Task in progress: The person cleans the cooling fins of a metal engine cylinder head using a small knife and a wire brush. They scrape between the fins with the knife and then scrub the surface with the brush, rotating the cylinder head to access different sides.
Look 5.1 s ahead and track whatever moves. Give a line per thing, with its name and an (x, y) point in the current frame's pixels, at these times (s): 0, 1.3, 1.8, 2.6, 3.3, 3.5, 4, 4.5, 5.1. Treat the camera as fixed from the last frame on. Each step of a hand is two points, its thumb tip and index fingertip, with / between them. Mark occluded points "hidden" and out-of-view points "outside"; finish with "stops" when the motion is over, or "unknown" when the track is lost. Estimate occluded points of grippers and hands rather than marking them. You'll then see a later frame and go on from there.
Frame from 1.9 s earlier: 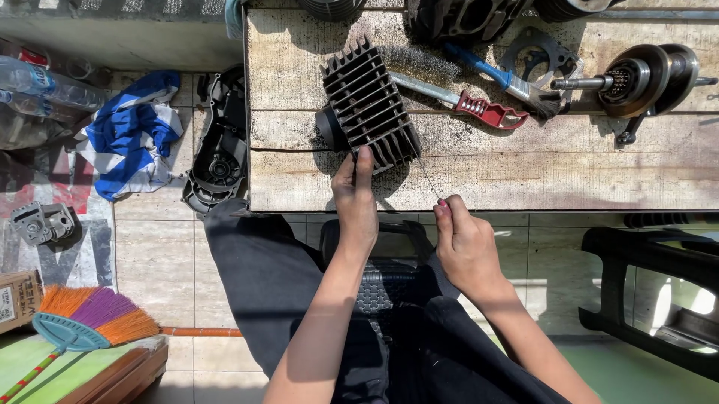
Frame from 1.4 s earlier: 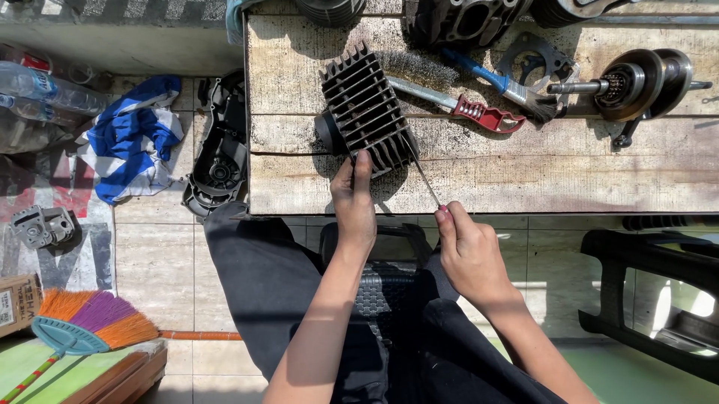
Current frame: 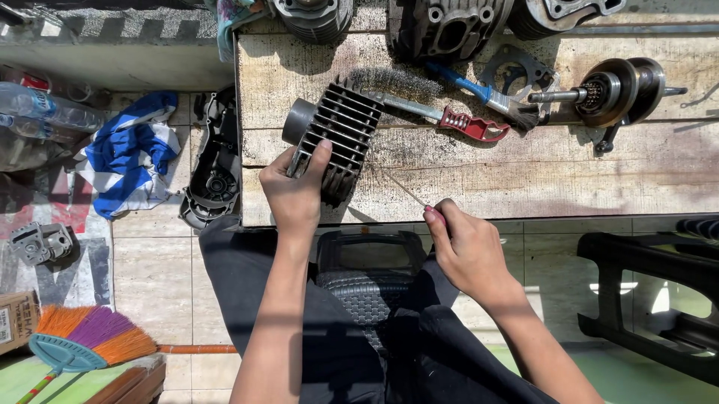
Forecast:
dark finned engine cylinder: (334, 140) (354, 155) (357, 152) (358, 152) (357, 152) (358, 152) (362, 154) stops
small knife with pink handle: (427, 208) (435, 212) (423, 208) (423, 210) (432, 210) (433, 206) (431, 196) (432, 195) (429, 187)
left hand: (335, 138)/(331, 165) (351, 164)/(333, 180) (352, 164)/(332, 178) (353, 156)/(328, 178) (349, 156)/(327, 180) (349, 159)/(325, 181) (354, 168)/(343, 159) stops
right hand: (429, 214)/(434, 224) (439, 220)/(438, 213) (424, 217)/(424, 208) (422, 220)/(424, 206) (435, 218)/(421, 188) (436, 220)/(418, 185) (443, 222)/(417, 166) (448, 216)/(419, 161) (438, 208)/(416, 159)

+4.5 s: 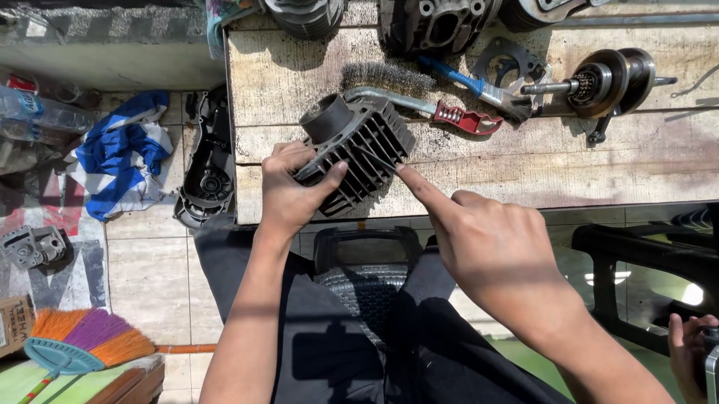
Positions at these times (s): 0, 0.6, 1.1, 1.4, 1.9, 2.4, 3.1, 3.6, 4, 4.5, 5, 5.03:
small knife with pink handle: (425, 192) (422, 185) (418, 191) (423, 196) (413, 207) (414, 200) (427, 191) (420, 192) (407, 204) (416, 197) (414, 207) (411, 207)
left hand: (349, 170)/(337, 156) (350, 168)/(336, 158) (350, 170)/(339, 155) (349, 173)/(338, 161) (353, 174)/(342, 162) (353, 172)/(337, 163) (351, 175)/(340, 162) (348, 178)/(339, 165) (353, 177)/(340, 163) (348, 180)/(333, 174) (352, 176)/(327, 174) (352, 176)/(326, 176)
right hand: (441, 213)/(411, 158) (431, 205)/(409, 156) (434, 213)/(404, 159) (449, 228)/(414, 164) (437, 233)/(405, 167) (426, 215)/(402, 166) (430, 192)/(406, 169) (432, 208)/(404, 161) (414, 221)/(399, 174) (426, 208)/(403, 172) (428, 236)/(411, 184) (426, 235)/(408, 183)

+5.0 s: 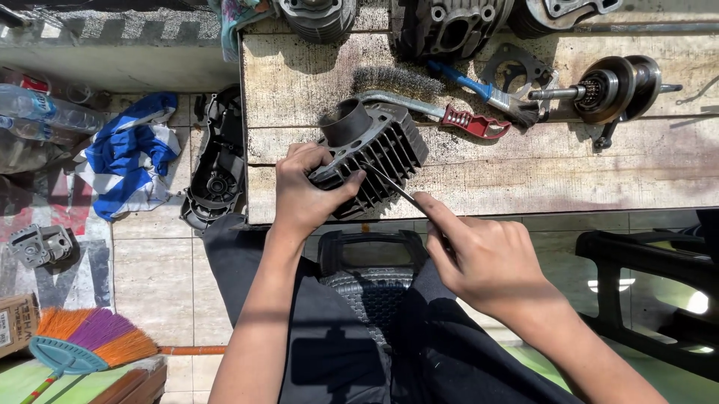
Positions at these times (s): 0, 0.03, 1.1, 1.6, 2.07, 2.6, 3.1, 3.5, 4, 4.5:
small knife with pink handle: (422, 209) (420, 209) (397, 215) (413, 222) (420, 199) (429, 201) (410, 219) (429, 222) (413, 220) (422, 199)
left hand: (361, 178)/(336, 176) (361, 178)/(335, 178) (328, 150)/(336, 174) (329, 145)/(340, 182) (335, 147)/(334, 184) (345, 160)/(339, 182) (334, 152)/(333, 180) (339, 156)/(337, 178) stops
right hand: (436, 237)/(420, 186) (434, 237)/(417, 185) (407, 231)/(397, 186) (410, 235)/(409, 217) (428, 211)/(427, 212) (427, 211)/(457, 220) (407, 228)/(421, 232) (441, 241)/(436, 209) (437, 249)/(411, 184) (446, 235)/(405, 169)

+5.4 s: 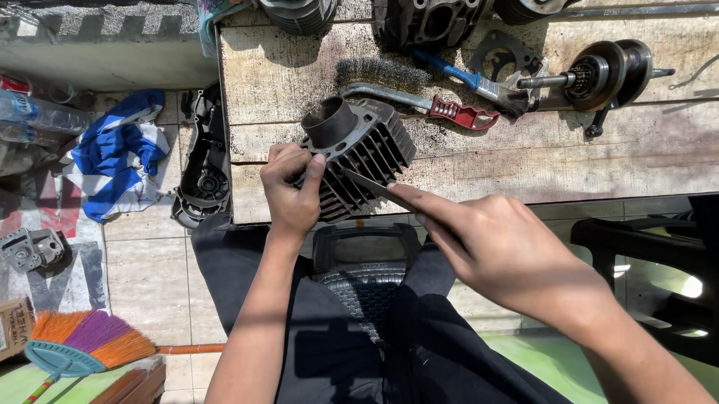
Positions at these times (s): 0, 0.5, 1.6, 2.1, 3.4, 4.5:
small knife with pink handle: (415, 209) (387, 224) (395, 217) (408, 207) (389, 224) (386, 218)
left hand: (325, 156)/(324, 177) (319, 154)/(316, 182) (314, 154)/(322, 180) (304, 156)/(306, 191) (314, 168)/(313, 196) (302, 158)/(298, 186)
right hand: (436, 226)/(395, 180) (405, 255)/(370, 188) (412, 249)/(386, 174) (426, 224)/(390, 179) (412, 255)/(395, 207) (401, 228)/(386, 205)

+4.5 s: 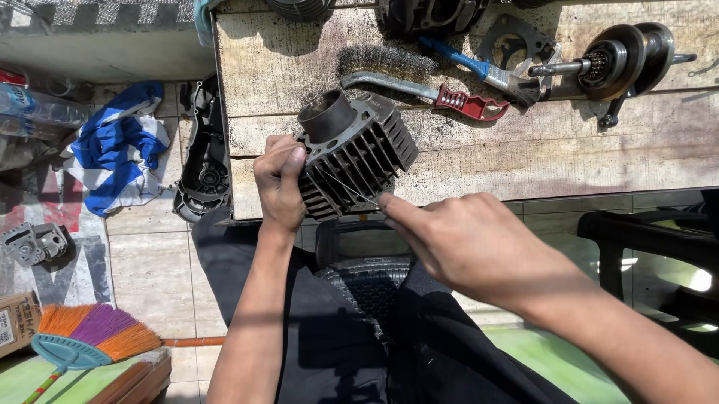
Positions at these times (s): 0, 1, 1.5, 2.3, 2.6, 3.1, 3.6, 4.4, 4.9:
dark finned engine cylinder: (355, 151) (350, 146) (356, 148) (350, 147) (350, 146) (344, 139) stops
small knife with pink handle: (391, 213) (388, 221) (396, 206) (396, 202) (391, 198) (382, 200) (386, 206) (450, 168) (438, 148)
left hand: (303, 151)/(300, 180) (296, 148)/(308, 176) (304, 149)/(305, 183) (294, 147)/(298, 180) (292, 147)/(299, 174) (301, 140)/(314, 169) (318, 143)/(317, 170) (301, 140)/(307, 163) (301, 137)/(308, 164)
right hand: (407, 224)/(391, 200) (399, 233)/(393, 196) (404, 222)/(408, 210) (405, 216)/(406, 208) (397, 209)/(397, 199) (404, 235)/(392, 190) (393, 228)/(390, 191) (454, 179)/(468, 172) (448, 161)/(452, 144)

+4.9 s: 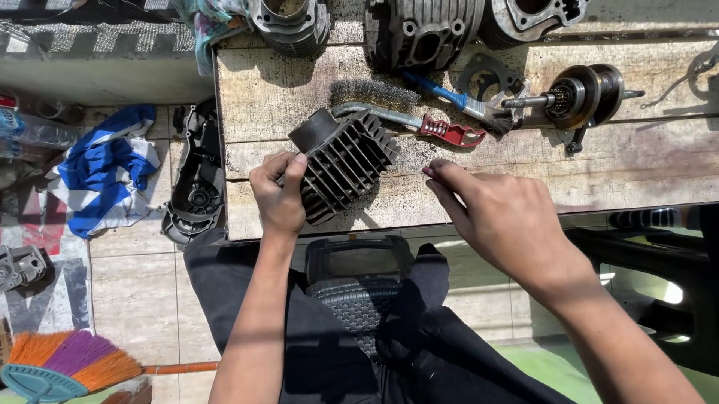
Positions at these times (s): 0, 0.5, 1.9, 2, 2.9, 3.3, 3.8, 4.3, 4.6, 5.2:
dark finned engine cylinder: (340, 165) (345, 167) (340, 168) (337, 165) (333, 159) (331, 155) (324, 153) (324, 152) (323, 151) (319, 148)
small knife with pink handle: (428, 172) (446, 177) (430, 216) (420, 226) (403, 198) (387, 200) (384, 193) (377, 185) (374, 182) (372, 176)
left hand: (302, 160)/(307, 185) (304, 169)/(299, 188) (293, 169)/(296, 185) (293, 165)/(295, 185) (295, 148)/(298, 179) (286, 149)/(293, 176) (282, 149)/(287, 171) (282, 148)/(285, 172) (279, 146)/(283, 171) (274, 142)/(279, 167)
right hand: (437, 183)/(441, 168) (462, 190)/(453, 150) (438, 229)/(436, 205) (427, 242)/(426, 217) (414, 213)/(405, 194) (394, 216)/(385, 192) (389, 207)/(394, 180) (381, 196)/(382, 172) (385, 188)/(392, 181) (383, 183)/(387, 178)

